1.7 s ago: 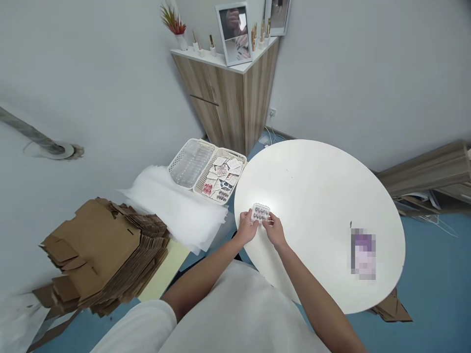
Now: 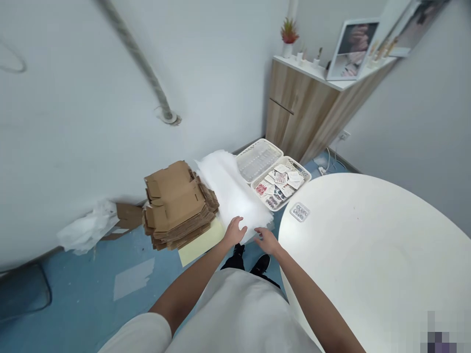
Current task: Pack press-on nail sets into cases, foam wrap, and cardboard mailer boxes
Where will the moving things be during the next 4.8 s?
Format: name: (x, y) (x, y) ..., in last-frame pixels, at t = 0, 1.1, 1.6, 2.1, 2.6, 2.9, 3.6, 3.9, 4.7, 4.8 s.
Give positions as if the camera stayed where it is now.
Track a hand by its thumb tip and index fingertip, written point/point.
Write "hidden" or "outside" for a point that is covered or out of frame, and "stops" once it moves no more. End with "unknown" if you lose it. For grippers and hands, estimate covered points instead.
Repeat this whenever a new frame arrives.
white foam wrap sheet: (233, 192) (230, 189) (230, 188) (235, 190) (306, 237) (334, 272) (346, 284) (343, 282) (348, 282) (348, 282)
left hand: (246, 228)/(244, 219) (237, 229)/(241, 216) (238, 225)/(239, 215) (245, 221)/(237, 210) (281, 245)/(277, 223) (309, 268)/(317, 250) (324, 279)/(333, 261) (319, 293)/(329, 285) (298, 224)/(295, 210) (295, 221)/(292, 207)
right hand: (256, 239)/(254, 229) (251, 217)/(254, 210) (253, 210)/(264, 207) (275, 214)/(283, 212) (333, 285)/(348, 292) (356, 342)/(360, 340) (342, 337)/(348, 318) (342, 332)/(349, 317) (312, 242)/(314, 235) (308, 233)/(311, 226)

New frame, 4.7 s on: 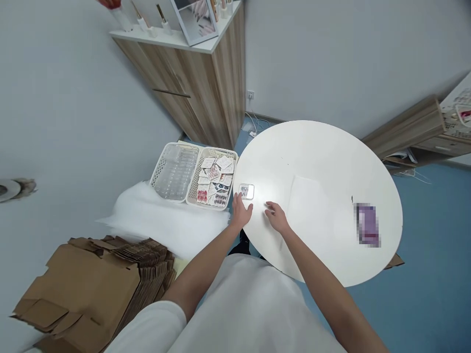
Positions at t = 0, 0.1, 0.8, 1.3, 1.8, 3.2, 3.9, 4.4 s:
clear press-on nail case: (247, 191) (246, 192) (274, 204) (310, 235) (308, 245) (309, 250) (314, 252) hidden
left hand: (250, 205)/(241, 193) (247, 203)/(238, 192) (267, 214)/(264, 201) (300, 248)/(302, 234) (299, 257)/(301, 243) (303, 258)/(306, 256) (315, 262)/(311, 252) (319, 258)/(314, 239)
right hand: (268, 211)/(267, 203) (260, 206)/(260, 197) (282, 218)/(280, 207) (322, 251)/(316, 239) (320, 261)/(313, 248) (310, 268)/(311, 258) (321, 261)/(317, 250) (325, 253)/(317, 252)

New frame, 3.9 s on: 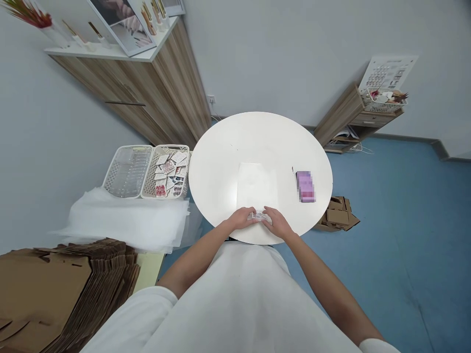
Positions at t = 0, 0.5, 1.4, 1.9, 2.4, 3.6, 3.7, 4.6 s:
white foam wrap sheet: (258, 194) (257, 192) (256, 196) (256, 196) (257, 202) (259, 202) (258, 202) (250, 205)
left hand: (258, 222)/(257, 217) (260, 219)/(257, 205) (251, 207)/(252, 206) (249, 212)/(255, 210) (251, 229)/(255, 214) (252, 217)/(257, 209) (252, 222)/(258, 210) (251, 236)/(258, 219)
right hand: (264, 222)/(262, 215) (269, 215)/(262, 216) (261, 207)/(260, 206) (262, 209)/(260, 209) (262, 229)/(258, 219) (277, 215)/(285, 207) (272, 218)/(282, 212) (260, 219)/(257, 211)

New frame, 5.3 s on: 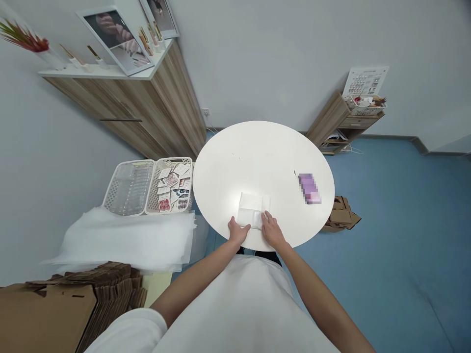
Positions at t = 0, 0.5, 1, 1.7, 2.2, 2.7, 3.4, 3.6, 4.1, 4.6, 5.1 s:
white foam wrap sheet: (252, 211) (251, 211) (251, 213) (252, 216) (251, 218) (254, 216) (253, 216) (250, 213) (212, 190) (206, 185) (206, 185)
left hand: (247, 224)/(233, 217) (252, 228)/(253, 223) (252, 234)/(256, 227) (253, 237)/(256, 218) (247, 229)/(251, 223) (247, 218)/(246, 219) (243, 221)/(243, 216) (242, 220)/(244, 215) (210, 203)/(206, 195) (206, 200)/(200, 190) (209, 211)/(203, 201)
right hand: (264, 227)/(261, 214) (256, 228)/(252, 217) (257, 220)/(255, 220) (257, 237)/(253, 218) (257, 225)/(256, 227) (260, 215)/(264, 211) (264, 220)/(262, 214) (257, 217)/(256, 211) (217, 195)/(218, 189) (211, 191)/(214, 185) (223, 204)/(224, 198)

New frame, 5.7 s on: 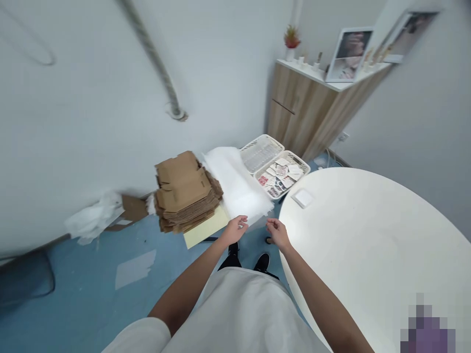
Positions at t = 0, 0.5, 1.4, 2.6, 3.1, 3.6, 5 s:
brown cardboard mailer box: (181, 183) (179, 181) (179, 177) (330, 251) (341, 269) stops
left hand: (247, 225)/(248, 219) (194, 204)/(192, 197) (190, 196)/(196, 195) (300, 241)/(305, 223) (312, 249)/(317, 235) (313, 272)/(325, 254) (314, 279)/(342, 264)
right hand: (268, 222)/(266, 221) (206, 189)/(205, 181) (204, 176)/(208, 172) (362, 300)/(362, 286) (357, 322)/(358, 310) (363, 317)/(383, 324) (370, 294)/(369, 283)

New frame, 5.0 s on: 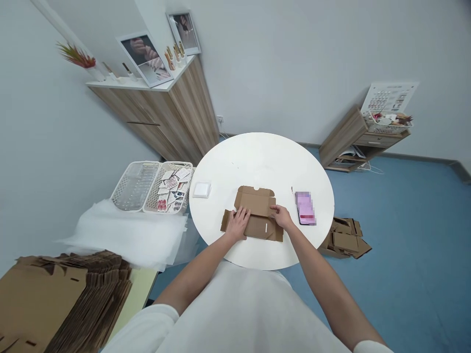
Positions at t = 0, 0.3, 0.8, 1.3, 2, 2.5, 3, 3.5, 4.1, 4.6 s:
left hand: (245, 239)/(251, 211) (246, 239)/(251, 212) (226, 235)/(217, 217) (238, 232)/(235, 223) (233, 228)/(232, 225) (242, 240)/(233, 213) (243, 242)/(239, 212) (248, 242)/(243, 212) (251, 246)/(246, 213) (247, 236)/(247, 224)
right hand: (273, 213)/(271, 207) (258, 238)/(258, 212) (260, 239)/(257, 213) (260, 240)/(255, 214) (256, 246)/(253, 216) (256, 244)/(252, 215) (265, 230)/(274, 213) (268, 231)/(270, 221) (272, 231)/(274, 229) (276, 228)/(278, 226)

